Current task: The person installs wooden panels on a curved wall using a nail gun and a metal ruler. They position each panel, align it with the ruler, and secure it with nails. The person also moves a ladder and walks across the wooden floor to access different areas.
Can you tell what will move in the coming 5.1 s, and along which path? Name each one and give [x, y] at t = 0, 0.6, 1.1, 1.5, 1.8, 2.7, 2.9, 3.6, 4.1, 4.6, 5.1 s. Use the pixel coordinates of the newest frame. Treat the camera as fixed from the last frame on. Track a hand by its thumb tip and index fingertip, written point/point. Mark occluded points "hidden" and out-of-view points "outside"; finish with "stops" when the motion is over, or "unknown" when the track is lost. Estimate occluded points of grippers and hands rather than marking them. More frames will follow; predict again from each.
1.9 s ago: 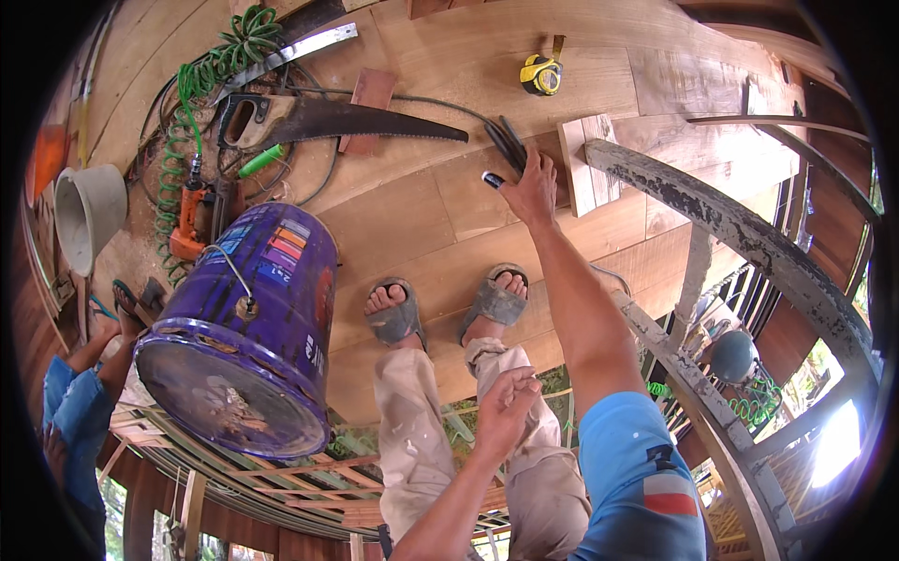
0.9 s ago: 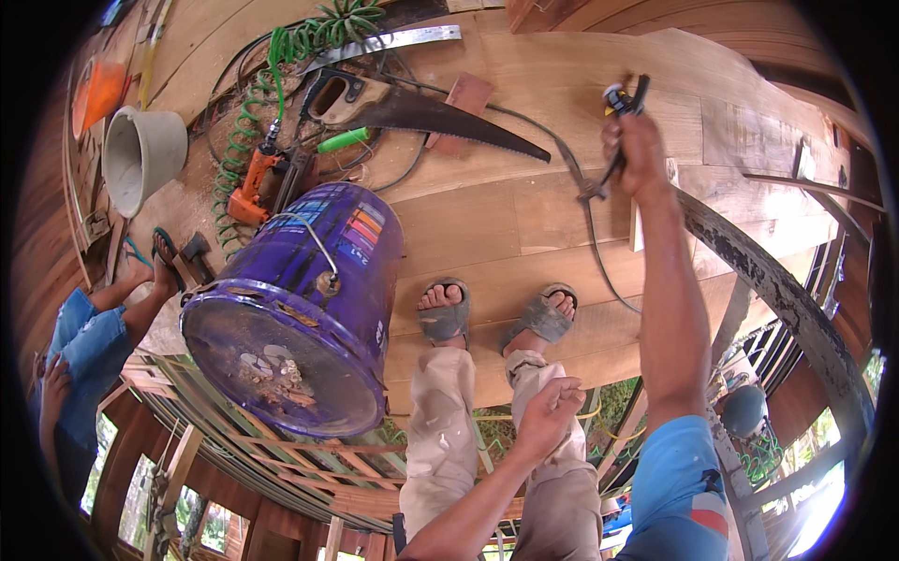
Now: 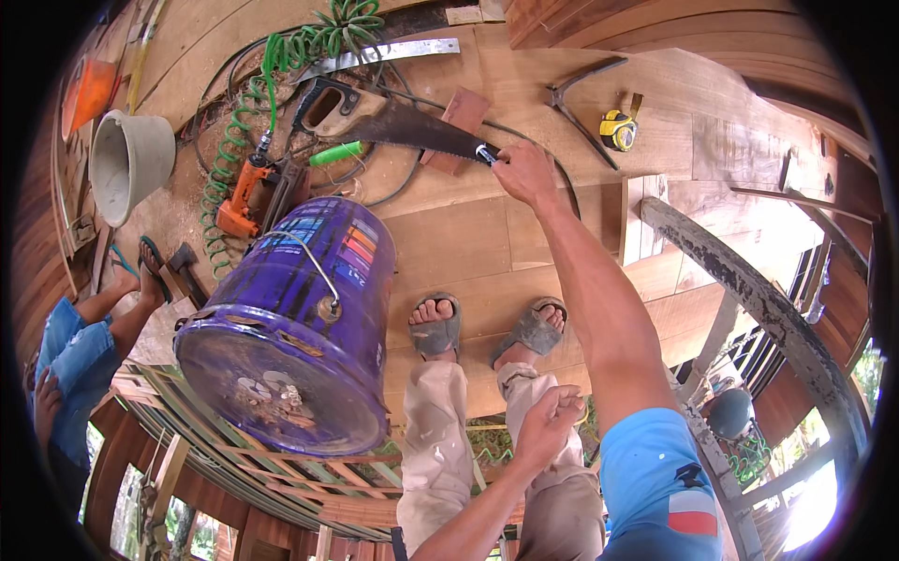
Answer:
hand saw: [398, 125] [388, 99] [409, 99] stops
square wooden block: [643, 217] [643, 217] [643, 217] [644, 215] [639, 212] [599, 209] [584, 209] [525, 211] [511, 211] [491, 206] [495, 213]
paint-stained stepladder: [766, 309] [766, 309] [766, 309] [796, 359] [795, 354] [777, 372] [763, 389] [702, 403] [680, 420] [658, 422] [667, 494]
small black handheld device: [487, 154] [478, 120] [692, 375] [684, 349] [682, 338] [655, 335] [643, 342] [602, 359] [584, 362] [562, 361] [555, 368]
left hand: [578, 402]/[578, 390] [556, 398]/[557, 383] [534, 325]/[529, 332] [611, 219]/[592, 215] [613, 216]/[594, 210] [568, 213]/[553, 212] [556, 219]/[541, 217] [499, 223]/[486, 221] [490, 227]/[474, 226] [469, 221]/[453, 220] [477, 260]/[459, 237]
right hand: [500, 161]/[504, 154] [483, 124]/[492, 115] [692, 368]/[716, 360] [691, 361]/[703, 343] [688, 340]/[696, 330] [663, 347]/[671, 329] [653, 351]/[663, 334] [603, 363]/[619, 349] [587, 372]/[605, 358] [565, 366]/[587, 351] [564, 370]/[591, 352]

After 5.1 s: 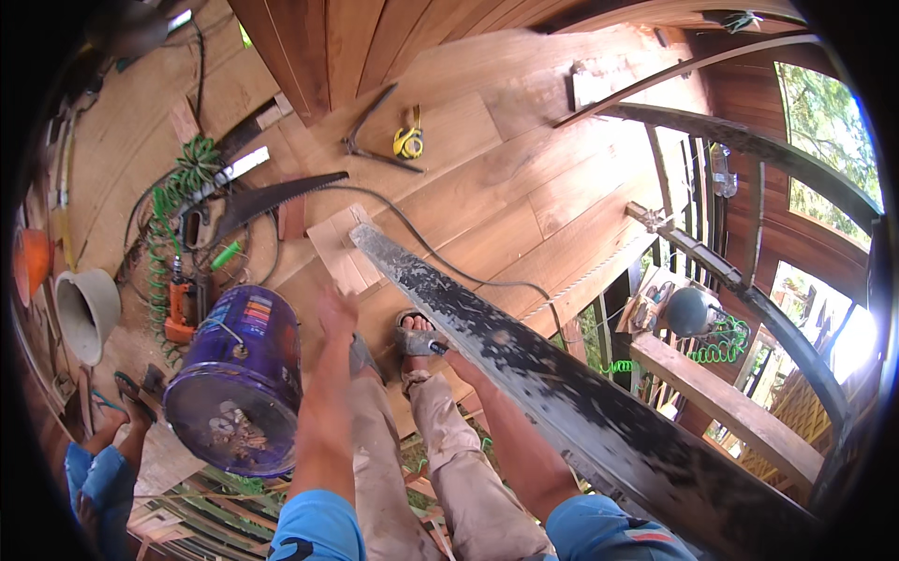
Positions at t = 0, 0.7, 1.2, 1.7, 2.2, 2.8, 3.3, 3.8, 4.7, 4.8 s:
paint-stained stepladder: [604, 407] [742, 371] [738, 313] [727, 289] [726, 317] [722, 330] [716, 340] [698, 343] [616, 247] [616, 247]
small black handheld device: [438, 346] [591, 437] [673, 477] [675, 481] [676, 485] [662, 495] [667, 502] [625, 515] [517, 529] [518, 521]
left hand: [353, 294]/[335, 283] [322, 415]/[309, 384] unknown
right hand: [445, 345]/[465, 322] [559, 483]/[555, 475] [668, 479]/[661, 468] [664, 497]/[654, 484] [665, 494]/[653, 481] [645, 505]/[635, 498] [652, 515]/[638, 504] [650, 515]/[634, 517] [519, 539]/[509, 531] [514, 530]/[503, 522]

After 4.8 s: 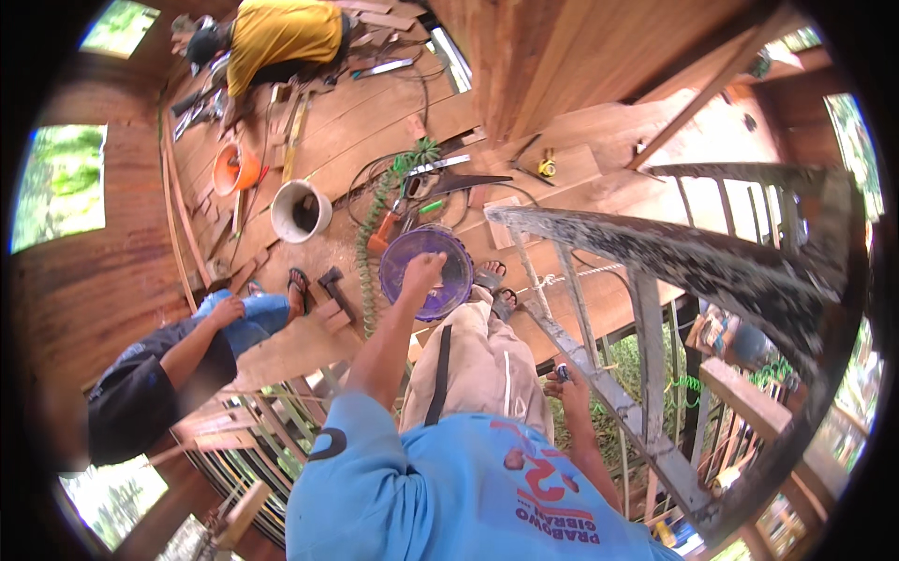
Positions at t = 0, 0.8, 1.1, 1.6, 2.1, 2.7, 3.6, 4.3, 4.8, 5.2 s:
paint-stained stepladder: [695, 266] [695, 266] [695, 266] [695, 266] [635, 262] [603, 261] [607, 261] [594, 275] [600, 269] [598, 265]
purple paint bucket: [427, 272] [429, 275] [426, 275] [372, 316] [372, 298] stops
small black handheld device: [563, 373] [521, 379] [519, 375] [518, 360] [529, 313] [521, 267] stops
left hand: [442, 256]/[438, 269] [390, 291]/[383, 288] [387, 293]/[384, 291] [335, 344]/[334, 342] [343, 386]/[341, 386] [492, 242]/[487, 244] [484, 209]/[482, 202] [484, 209]/[484, 207] [490, 225]/[486, 215] [486, 238]/[478, 236]
right hand: [559, 379]/[554, 372] [524, 385]/[519, 381] [522, 381]/[519, 374] [521, 363]/[515, 361] [530, 318]/[528, 309] [518, 264]/[528, 257] [517, 262]/[524, 259] stops

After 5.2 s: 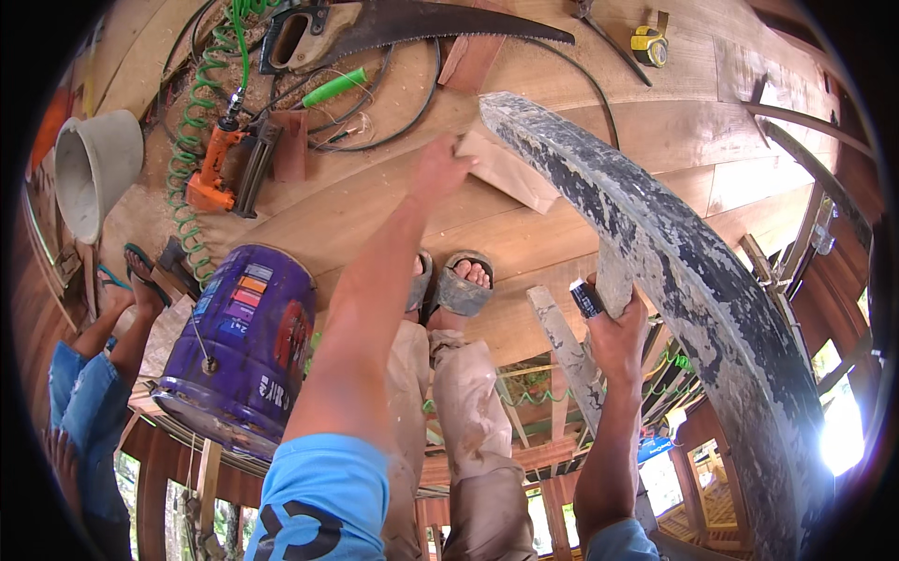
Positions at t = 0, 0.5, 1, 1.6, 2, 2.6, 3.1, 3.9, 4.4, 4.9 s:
square wooden block: [511, 165] [410, 133] [439, 135] [442, 131] [458, 131] stops
paint-stained stepladder: [681, 266] [665, 280] [673, 298] [627, 402] [705, 441] hidden hidden hidden hidden hidden
small black handheld device: [586, 299] [573, 307] [567, 307] [511, 307] [523, 287] hidden hidden hidden hidden hidden
left hand: [473, 161]/[453, 150] [359, 135]/[339, 130] [397, 128]/[373, 122] [389, 131]/[369, 121] [390, 197]/[372, 173] [326, 361]/[307, 322] unknown
right hand: [581, 299]/[590, 289] [569, 303]/[581, 290] [563, 309]/[572, 301] [535, 305]/[543, 286] [518, 289]/[529, 268] [497, 450]/[502, 417] [556, 523]/[553, 500] [643, 517]/[640, 504] [639, 528]/[638, 518] [640, 529]/[639, 522]

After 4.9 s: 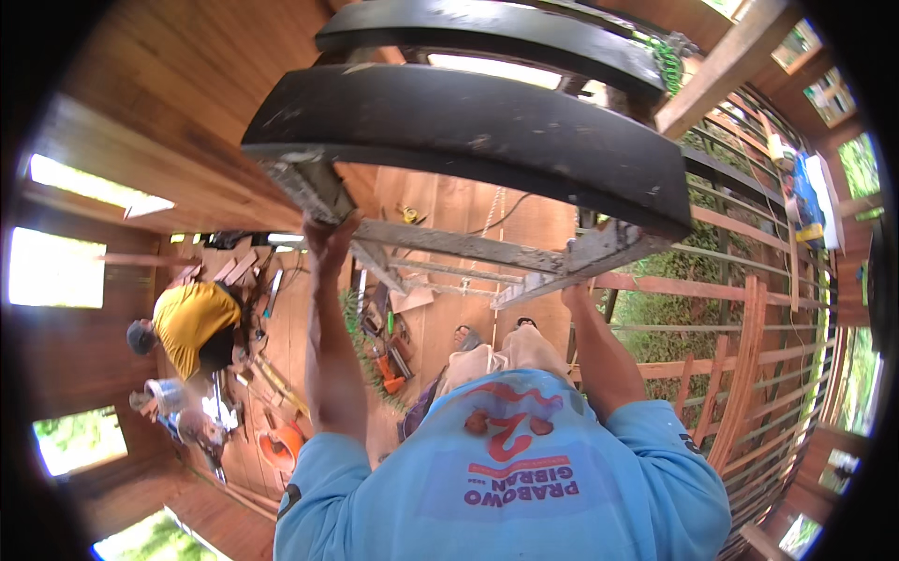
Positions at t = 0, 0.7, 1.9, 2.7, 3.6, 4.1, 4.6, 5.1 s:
paint-stained stepladder: [485, 147] [467, 141] [484, 68] [484, 68] [484, 68] [484, 68] [456, 89] [469, 106]
long wooden plank: [347, 9] [347, 9] [347, 9] [347, 9] [347, 9] [347, 9] [347, 9] outside
small black handheld device: hidden [609, 315] [568, 116] [560, 56] [459, 46] [393, 21] [334, 11] [315, 10]
left hand: [355, 218]/[347, 219] [315, 236]/[292, 229] [549, 294]/[546, 302] [587, 136]/[582, 149] [507, 41]/[496, 53] [483, 64]/[471, 72] [459, 81]/[442, 93] [429, 99]/[426, 112]
right hand: [566, 254]/[559, 256] [609, 316]/[611, 317] [571, 115]/[571, 119] [558, 56]/[561, 59] [456, 46]/[460, 51] [394, 19]/[392, 25] [337, 3]/[324, 8] [327, 7]/[315, 12]

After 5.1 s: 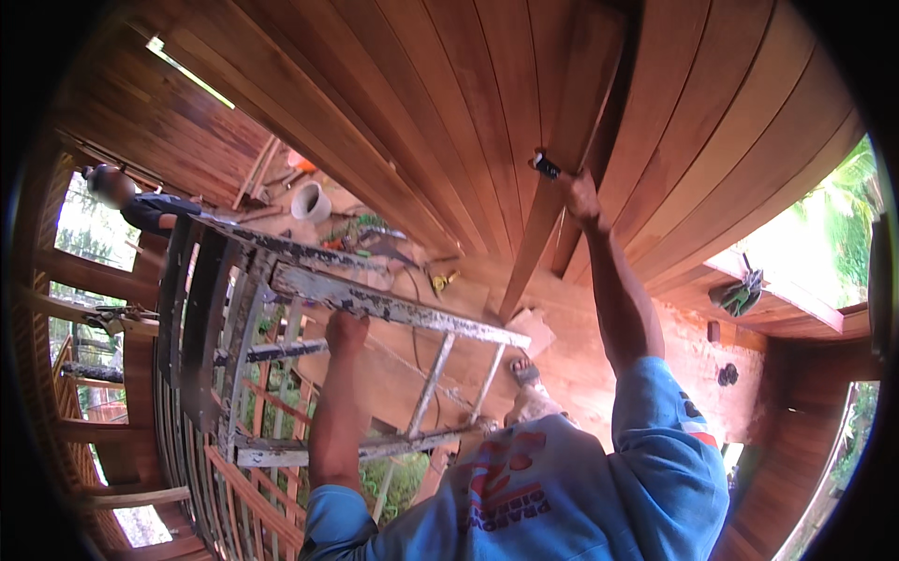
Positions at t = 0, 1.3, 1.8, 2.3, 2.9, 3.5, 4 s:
paint-stained stepladder: [281, 337] [293, 352] [298, 349] [297, 342] [278, 319] [286, 335] [286, 335]
long wooden plank: [562, 161] [695, 291] [649, 213] [601, 159] [611, 160] stops
small black handheld device: [545, 165] [648, 327] [605, 246] [575, 176] [527, 327] [407, 296] [174, 436]
left hand: [368, 316]/[353, 310] [366, 295]/[355, 293] [367, 295]/[352, 294] [366, 294]/[350, 290] [372, 296]/[356, 289] [436, 374]/[416, 360] [458, 470]/[448, 468]
right hand: [551, 185]/[544, 166] [650, 333]/[648, 310] [609, 251]/[603, 233] [577, 181]/[579, 191] [520, 323]/[541, 296] [413, 301]/[402, 292] [184, 429]/[167, 424]

